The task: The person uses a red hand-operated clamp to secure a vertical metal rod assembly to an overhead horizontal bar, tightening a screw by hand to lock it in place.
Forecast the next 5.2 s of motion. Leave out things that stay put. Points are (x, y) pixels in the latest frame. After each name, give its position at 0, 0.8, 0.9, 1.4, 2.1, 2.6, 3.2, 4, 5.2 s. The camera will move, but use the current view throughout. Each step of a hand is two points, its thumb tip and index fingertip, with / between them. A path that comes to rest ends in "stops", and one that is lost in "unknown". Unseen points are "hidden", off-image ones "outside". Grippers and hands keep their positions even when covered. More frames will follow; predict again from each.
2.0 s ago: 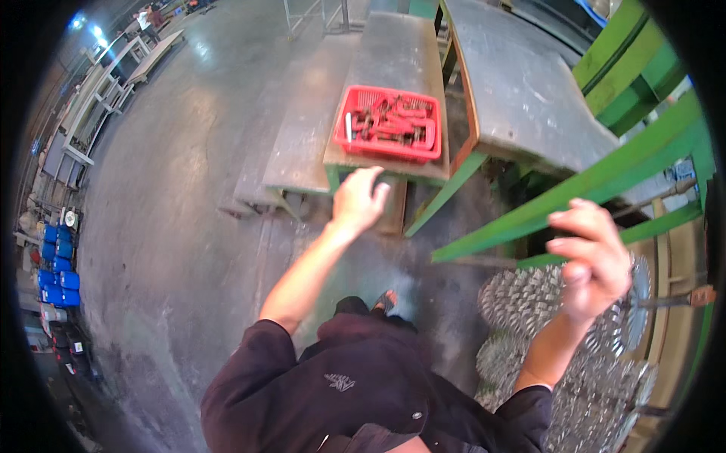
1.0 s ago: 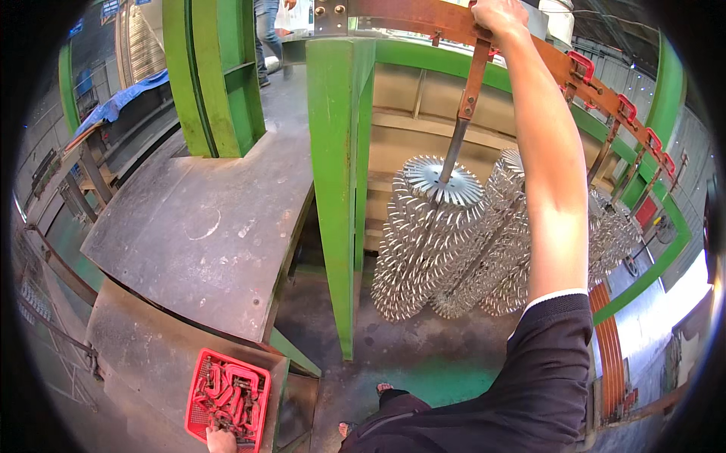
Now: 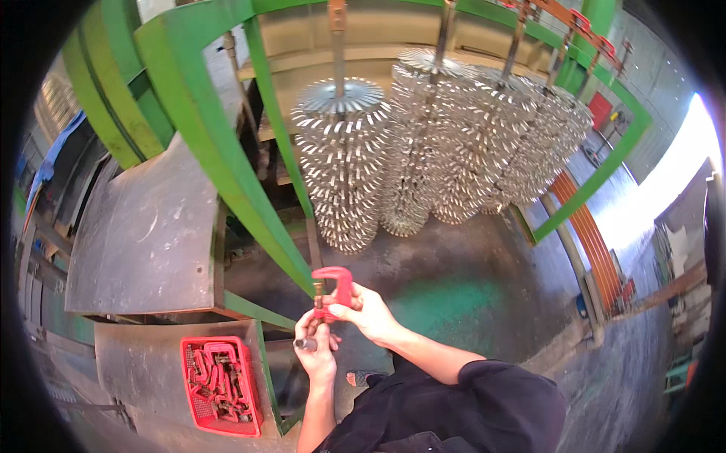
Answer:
red C-clamp: (336, 290) (506, 260) (510, 250) (463, 211) (308, 6) outside outside outside outside
metal socket wrench: (306, 343) (449, 297) (465, 285) (415, 245) (309, 28) outside outside outside outside
left hand: (319, 322)/(314, 310) (442, 288)/(444, 290) (461, 275)/(458, 281) (418, 236)/(423, 240) outside outside outside outside outside
right hand: (327, 309)/(323, 295) (484, 279)/(475, 273) (494, 263)/(485, 257) (463, 220)/(454, 215) (356, 9)/(352, 1) outside outside outside outside

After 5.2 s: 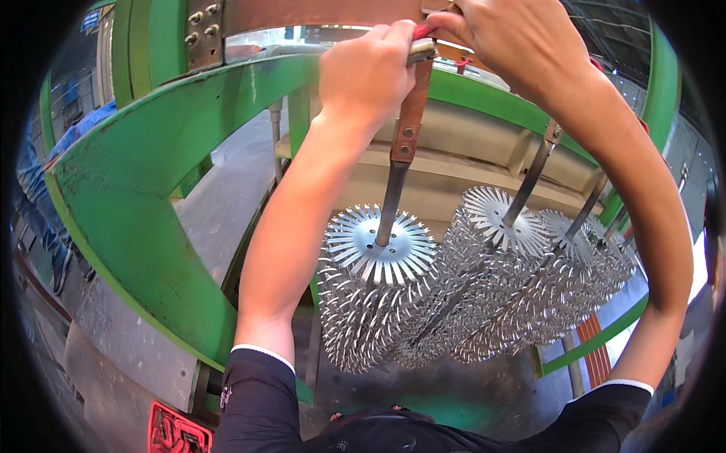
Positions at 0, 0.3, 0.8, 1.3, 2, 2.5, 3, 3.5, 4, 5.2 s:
red C-clamp: (424, 29) (402, 26) (412, 27) (408, 27) (427, 16) (428, 7) outside (405, 14) (406, 22) (401, 39)
metal socket wrench: (421, 51) (392, 47) (409, 47) hidden hidden (416, 12) (416, 1) (390, 18) (388, 51) (390, 62)
left hand: (405, 53)/(406, 31) (388, 48)/(397, 20) (392, 50)/(399, 26) (392, 48)/(398, 20) (419, 23)/outside (450, 13)/(391, 28) outside/(390, 20) (432, 30)/(386, 21) (389, 53)/(393, 26) (381, 65)/(390, 38)
right hand: (440, 18)/(476, 5) (454, 29)/(476, 30) (444, 9)/(474, 3) (486, 28)/(507, 37) (392, 40)/outside (393, 19)/outside (388, 9)/outside (367, 21)/outside (408, 40)/outside (444, 28)/(438, 13)

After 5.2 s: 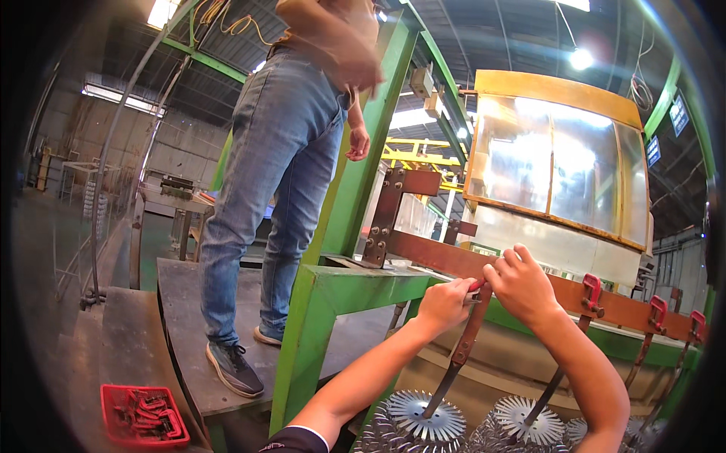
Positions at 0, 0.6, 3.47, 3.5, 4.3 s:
red C-clamp: (476, 284) (474, 289) (489, 270) (488, 269) (490, 262)
metal socket wrench: (471, 298) (472, 302) (477, 274) (476, 274) hidden
left hand: (465, 299)/(474, 282) (465, 299)/(471, 289) (479, 283)/(481, 261) (478, 283)/(481, 260) (494, 263)/(475, 276)
right hand: (497, 280)/(496, 270) (493, 281)/(498, 274) (460, 290)/(485, 259) (458, 287)/(484, 258) (471, 273)/(486, 253)

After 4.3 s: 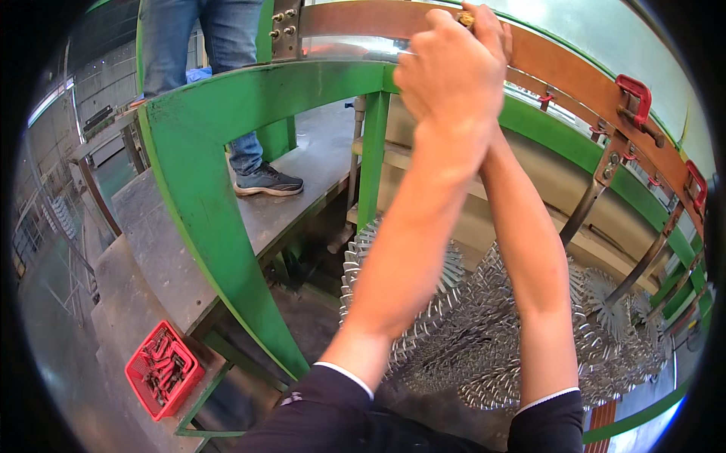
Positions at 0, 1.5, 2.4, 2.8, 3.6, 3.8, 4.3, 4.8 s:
red C-clamp: (465, 20) (463, 18) (466, 20) (464, 20) (460, 18) (453, 36) (458, 38) (452, 39)
red C-clamp: (635, 103) (635, 103) (635, 103) (635, 103) (635, 103) (635, 103) (635, 103) (597, 318)
metal socket wrench: hidden hidden hidden hidden hidden hidden (434, 58) (317, 219)
left hand: (474, 17)/(444, 40) (464, 14)/(425, 25) (492, 22)/(447, 38) (464, 12)/(433, 28) (476, 26)/(443, 8) outside (448, 63)/(441, 48) (372, 200)/(367, 175)
right hand: (438, 37)/(456, 7) (432, 32)/(457, 2) (441, 28)/(457, 14) (422, 36)/(447, 5) (421, 43)/(439, 12) (430, 47)/(457, 7) (491, 53)/(496, 39) (635, 88)/(654, 106)

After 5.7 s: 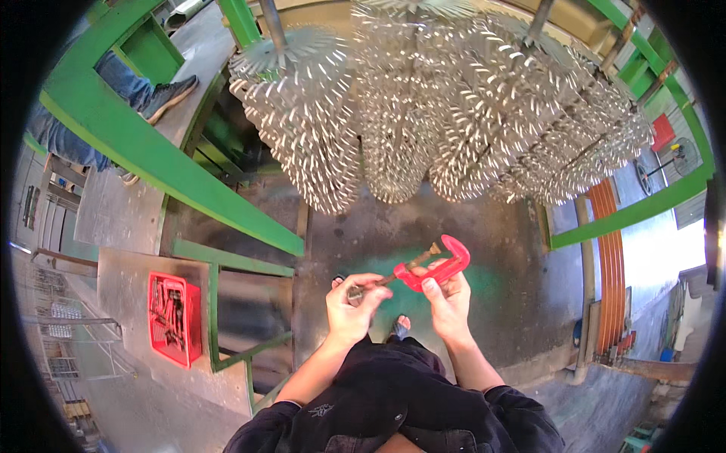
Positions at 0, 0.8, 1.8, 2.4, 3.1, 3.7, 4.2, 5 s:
red C-clamp: (433, 267) (370, 344) outside outside hidden hidden hidden hidden
metal socket wrench: (346, 289) (323, 391) hidden outside outside outside outside outside
left hand: (383, 285)/(380, 278) (313, 350)/(324, 349) outside unknown
right hand: (423, 282)/(430, 265) (362, 360)/(368, 339) outside unknown

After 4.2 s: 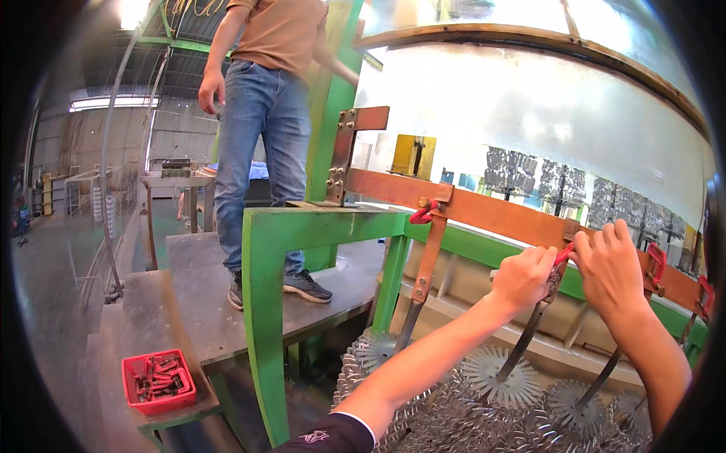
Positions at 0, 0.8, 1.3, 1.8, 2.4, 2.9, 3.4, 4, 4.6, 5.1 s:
red C-clamp: (565, 254) (565, 252) (560, 255) (552, 248) (560, 247) (566, 234) (572, 231) (563, 241) (565, 226) hidden
metal socket wrench: (495, 274) (497, 277) (493, 281) (514, 272) (540, 259) (560, 240) (572, 233) (565, 236) hidden hidden
left hand: (551, 270)/(553, 249) (551, 264)/(553, 249) (549, 265)/(549, 248) (546, 258)/(543, 249) (547, 269)/(542, 255) (561, 252)/(565, 226) (585, 234)/(557, 237) (578, 262)/(548, 229) (580, 232)/(558, 217) (577, 249)/(551, 233)
right hand: (569, 252)/(588, 247) (574, 252)/(590, 244) (579, 249)/(585, 244) (563, 245)/(572, 242) (573, 248)/(580, 226) (530, 248)/(567, 218) (534, 236)/(560, 214) (539, 238)/(565, 222) (534, 243)/(559, 218) (529, 235)/(557, 221)

